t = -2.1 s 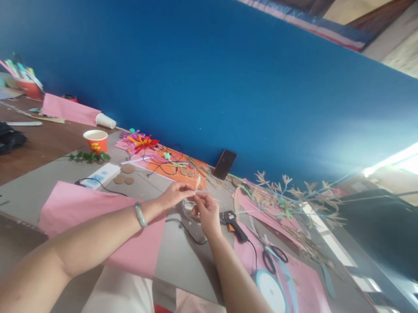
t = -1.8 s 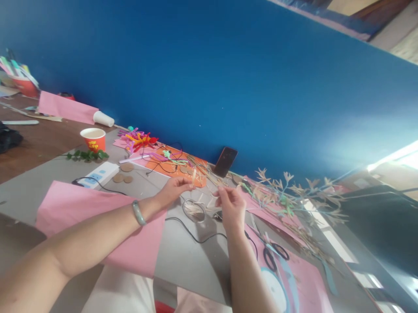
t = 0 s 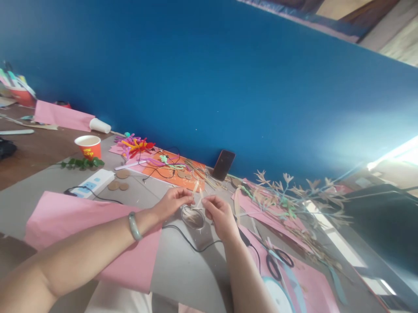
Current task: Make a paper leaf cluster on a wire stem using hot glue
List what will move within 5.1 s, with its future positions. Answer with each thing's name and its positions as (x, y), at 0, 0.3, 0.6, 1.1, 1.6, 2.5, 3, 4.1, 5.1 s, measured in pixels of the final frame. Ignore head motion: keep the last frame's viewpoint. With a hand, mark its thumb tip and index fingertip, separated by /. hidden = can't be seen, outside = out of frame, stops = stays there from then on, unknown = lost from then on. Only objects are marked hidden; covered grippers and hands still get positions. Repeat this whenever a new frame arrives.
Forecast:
paper leaf cluster on wire stem: (196, 189) (197, 189) (197, 191) (200, 193) (202, 194) (201, 195) (203, 198) (201, 205) (200, 195)
left hand: (195, 198)/(193, 200) (197, 200)/(195, 200) (197, 200)/(195, 202) (198, 202)/(195, 204) (199, 203)/(195, 199) (198, 203)/(195, 204) (199, 207)/(196, 208) (200, 212)/(196, 214) (199, 202)/(195, 205)

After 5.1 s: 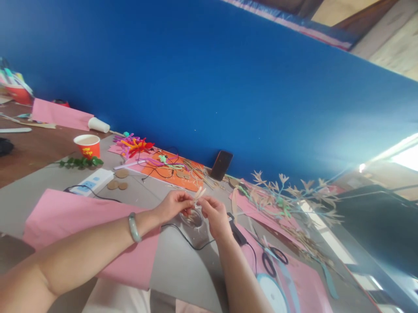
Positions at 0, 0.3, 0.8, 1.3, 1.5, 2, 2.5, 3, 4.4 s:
paper leaf cluster on wire stem: (199, 194) (199, 195) (199, 195) (194, 188) (192, 186) (192, 186) (190, 186) (188, 184) (192, 187)
black hot glue gun: (236, 232) (236, 232) (236, 232) (236, 232) (236, 232) (224, 225) (239, 198) (220, 203) (205, 204)
small beige paper leaf: (202, 193) (202, 193) (201, 193) (196, 187) (194, 184) (194, 185) (192, 185) (191, 182) (194, 185)
left hand: (198, 201)/(194, 204) (198, 202)/(193, 204) (197, 203)/(193, 204) (192, 196)/(190, 198) stops
right hand: (199, 198)/(198, 202) (197, 199)/(197, 205) (197, 199)/(197, 205) (234, 190)/(231, 192) (236, 215)/(238, 217) (231, 231)/(236, 231) (224, 206)/(226, 205) (205, 210)/(205, 211) (203, 210)/(202, 209)

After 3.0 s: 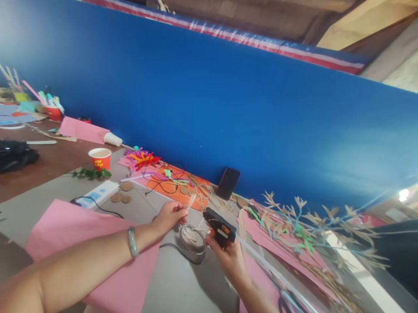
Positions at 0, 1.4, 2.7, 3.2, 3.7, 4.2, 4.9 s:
paper leaf cluster on wire stem: (191, 203) (195, 205) (196, 204) (194, 204) (202, 217) (207, 228) (205, 226)
black hot glue gun: (220, 229) (203, 227) (204, 228) (220, 219) (229, 226) stops
left hand: (191, 210)/(188, 213) (193, 213)/(190, 215) (194, 213)/(191, 215) (192, 212)/(191, 215) (200, 224)/(197, 228) (205, 236)/(201, 240) (201, 233)/(198, 237)
right hand: (207, 233)/(207, 235) (205, 234)/(204, 232) (205, 234)/(206, 235) (219, 225)/(223, 230) (217, 229)/(216, 230) (205, 234)/(204, 238) (202, 232)/(200, 239)

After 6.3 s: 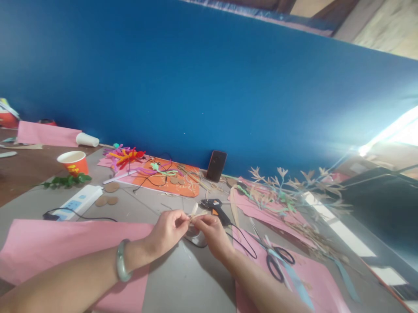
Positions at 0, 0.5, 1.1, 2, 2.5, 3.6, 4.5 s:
right hand: (193, 219)/(195, 230) (194, 219)/(195, 230) (194, 218)/(193, 222) (194, 216)/(195, 226) (194, 217)/(196, 227) (198, 221)/(192, 219) (198, 222)/(192, 219)

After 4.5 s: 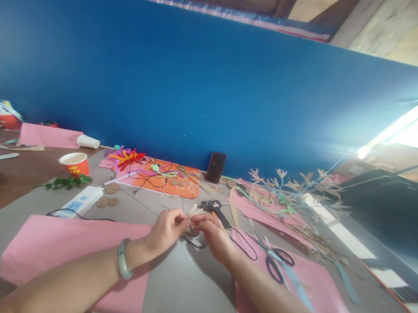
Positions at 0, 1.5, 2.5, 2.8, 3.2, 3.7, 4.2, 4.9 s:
paper leaf cluster on wire stem: (194, 211) (192, 209) (179, 192) (180, 193) (182, 195) (184, 197) (184, 197) (190, 206)
left hand: (189, 220)/(188, 225) (191, 219)/(192, 219) (181, 202)/(180, 204) (182, 204)/(181, 206) (183, 207)/(182, 208) (184, 209)/(183, 211) (184, 209)/(183, 211) (191, 217)/(191, 219)
right hand: (198, 223)/(192, 220) (190, 223)/(191, 228) (196, 218)/(197, 220) (195, 218)/(194, 213) (197, 213)/(196, 215) (206, 211)/(202, 212) (210, 218)/(207, 222) (201, 219)/(200, 214)

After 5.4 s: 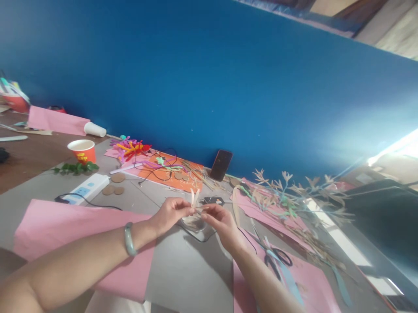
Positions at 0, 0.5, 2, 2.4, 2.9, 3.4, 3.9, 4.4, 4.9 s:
paper leaf cluster on wire stem: (195, 200) (196, 202) (198, 206) (200, 208) (199, 208) (197, 207) stops
left hand: (196, 210)/(194, 213) (196, 213)/(195, 215) (198, 217)/(194, 212) (198, 217)/(196, 217) (198, 216)/(196, 217) (195, 216)/(192, 220) (196, 217)/(192, 220) (196, 219)/(193, 224) (196, 215)/(192, 219)
right hand: (202, 211)/(202, 208) (204, 208)/(204, 214) (203, 211)/(202, 217) (202, 211)/(201, 216) (201, 211)/(200, 216) (200, 212)/(200, 216) (197, 213)/(199, 217) (198, 212)/(197, 219) (201, 208)/(200, 215)

